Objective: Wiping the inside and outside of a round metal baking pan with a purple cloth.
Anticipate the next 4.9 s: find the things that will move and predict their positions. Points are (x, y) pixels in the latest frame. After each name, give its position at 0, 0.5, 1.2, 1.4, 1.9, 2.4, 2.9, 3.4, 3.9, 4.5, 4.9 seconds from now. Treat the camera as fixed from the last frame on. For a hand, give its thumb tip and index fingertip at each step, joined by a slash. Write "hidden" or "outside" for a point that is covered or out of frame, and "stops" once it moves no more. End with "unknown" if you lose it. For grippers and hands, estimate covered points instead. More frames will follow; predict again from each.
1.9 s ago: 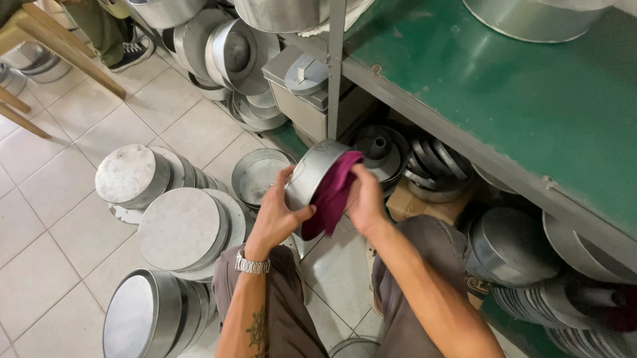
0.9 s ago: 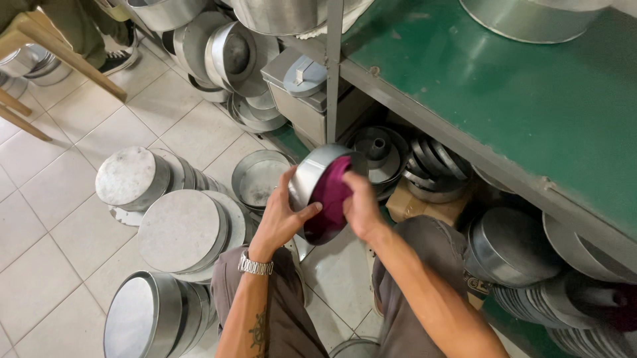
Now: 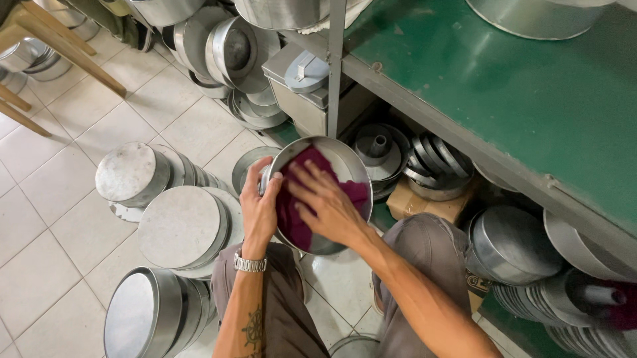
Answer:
round metal baking pan: (318, 195) (297, 181) (314, 214) (323, 225) (310, 203) (305, 199) (303, 208) (295, 215) (302, 211) stops
purple cloth: (311, 196) (300, 226) (328, 200) (336, 176) (355, 178) (299, 197) (298, 191) (302, 183) (302, 192) (298, 187) (297, 196)
left hand: (279, 179)/(270, 161) (277, 181)/(259, 156) (287, 177)/(285, 169) (318, 209)/(310, 220) (299, 199)/(298, 209) (277, 199)/(289, 198) (272, 181)/(287, 189) (285, 202)/(291, 199) (277, 182)/(280, 205) (278, 190)/(287, 200) (270, 180)/(283, 199)
right hand: (299, 211)/(285, 188) (303, 230)/(308, 240) (329, 217)/(331, 211) (341, 198)/(335, 191) (352, 154)/(361, 155) (294, 224)/(294, 220) (308, 207)/(280, 192) (312, 211)/(298, 207) (313, 207)/(285, 191) (304, 215)/(281, 197) (296, 238)/(273, 208)

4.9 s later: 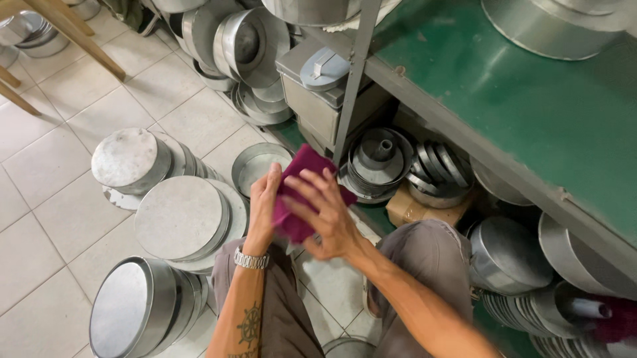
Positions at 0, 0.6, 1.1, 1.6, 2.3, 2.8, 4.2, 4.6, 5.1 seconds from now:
round metal baking pan: (307, 207) (314, 195) (303, 209) (312, 207) (285, 164) (304, 179) (316, 182) (321, 200) (316, 182)
purple cloth: (307, 192) (354, 188) (299, 185) (322, 169) (307, 229) (316, 183) (342, 210) (319, 217) (309, 220)
left hand: (278, 175)/(289, 195) (284, 201)/(301, 185) (282, 182)/(288, 198) (297, 179)/(299, 197) (262, 169)/(274, 188) (260, 172)/(268, 188) (298, 172)/(289, 163) (325, 198)/(307, 160) (279, 169)/(273, 150)
right hand: (303, 234)/(282, 203) (362, 166)/(359, 172) (299, 235)/(288, 191) (328, 195)/(318, 171) (315, 202)/(316, 207) (306, 212)/(294, 204) (344, 174)/(340, 189) (344, 165)/(330, 168) (315, 243)/(314, 246)

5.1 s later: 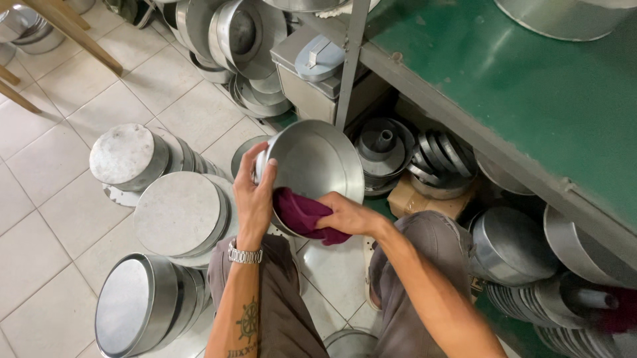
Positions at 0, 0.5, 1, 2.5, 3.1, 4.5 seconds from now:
round metal baking pan: (313, 177) (316, 182) (323, 183) (322, 179) (328, 177) (324, 182)
purple cloth: (307, 215) (319, 219) (333, 197) (330, 202) (333, 192) (331, 198)
left hand: (273, 164)/(267, 144) (294, 169)/(285, 152) (324, 197)/(310, 152) (318, 201)/(302, 156) (320, 207)/(302, 161) (314, 205)/(304, 156)
right hand: (312, 239)/(311, 241) (302, 232)/(310, 235) (336, 170)/(335, 167) (332, 187)/(332, 178) (329, 193)/(331, 187) (331, 183)/(338, 172)

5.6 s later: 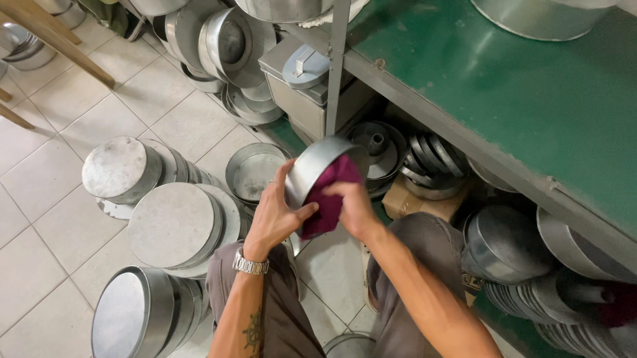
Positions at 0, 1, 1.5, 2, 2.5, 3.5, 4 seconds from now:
round metal baking pan: (324, 183) (316, 181) (318, 185) (322, 182) (313, 168) (308, 195) (308, 183)
purple cloth: (328, 195) (333, 196) (331, 195) (329, 195) (321, 194) (323, 184) (310, 211)
left hand: (317, 215)/(296, 168) (309, 211)/(290, 171) (311, 213)/(294, 177) (323, 209)/(296, 167) (316, 205)/(288, 162) (284, 186)/(269, 157) (286, 174)/(266, 151)
right hand: (324, 199)/(326, 187) (345, 170)/(346, 162) (348, 171)/(348, 162) (327, 191)/(325, 184) (308, 199)/(306, 190) (326, 205)/(324, 182) (308, 208)/(292, 195)

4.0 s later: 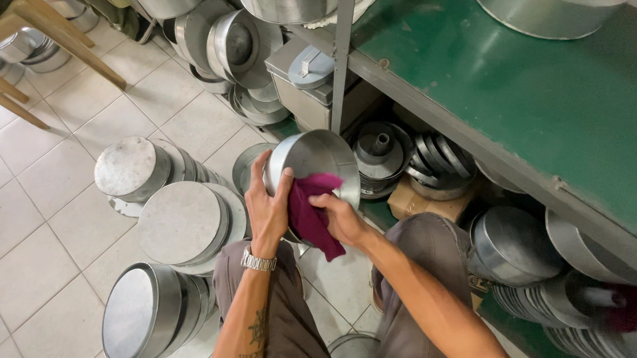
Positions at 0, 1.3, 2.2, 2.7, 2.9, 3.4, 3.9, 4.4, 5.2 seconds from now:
round metal baking pan: (312, 183) (330, 190) (327, 189) (329, 185) (323, 185) (328, 187) (328, 183) stops
purple cloth: (315, 211) (341, 200) (336, 204) (338, 194) (332, 208) (341, 201) (336, 202) (329, 200) (330, 204)
left hand: (290, 173)/(270, 151) (329, 219)/(314, 173) (326, 218)/(311, 176) (327, 213)/(305, 172) (324, 212)/(306, 171) (329, 218)/(311, 172) (323, 205)/(303, 173) (327, 198)/(303, 166) (325, 204)/(302, 169)
right hand: (312, 207)/(297, 195) (355, 156)/(349, 160) (351, 162)/(346, 165) (327, 171)/(329, 173) (343, 160)/(343, 163) (362, 159)/(357, 164) (338, 170)/(333, 169) (312, 180)/(313, 180) (312, 184)/(315, 175)

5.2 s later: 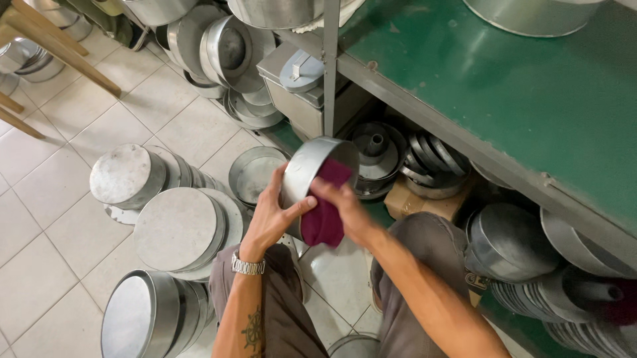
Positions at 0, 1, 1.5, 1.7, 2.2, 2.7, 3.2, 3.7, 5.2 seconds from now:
round metal baking pan: (318, 183) (312, 185) (321, 185) (319, 185) (315, 178) (329, 203) (582, 117) outside outside
purple cloth: (325, 206) (340, 178) (341, 189) (329, 204) (333, 189) (431, 204) outside outside outside
left hand: (320, 206)/(296, 172) (314, 203)/(291, 168) (319, 223)/(296, 180) (320, 206)/(294, 171) (312, 209)/(291, 174) (269, 215)/(277, 177) (477, 75)/(480, 11) outside outside
right hand: (307, 187)/(309, 177) (356, 157)/(348, 154) (336, 167)/(343, 169) (304, 187)/(314, 180) (346, 155)/(341, 158) (400, 211)/(420, 175) outside outside outside

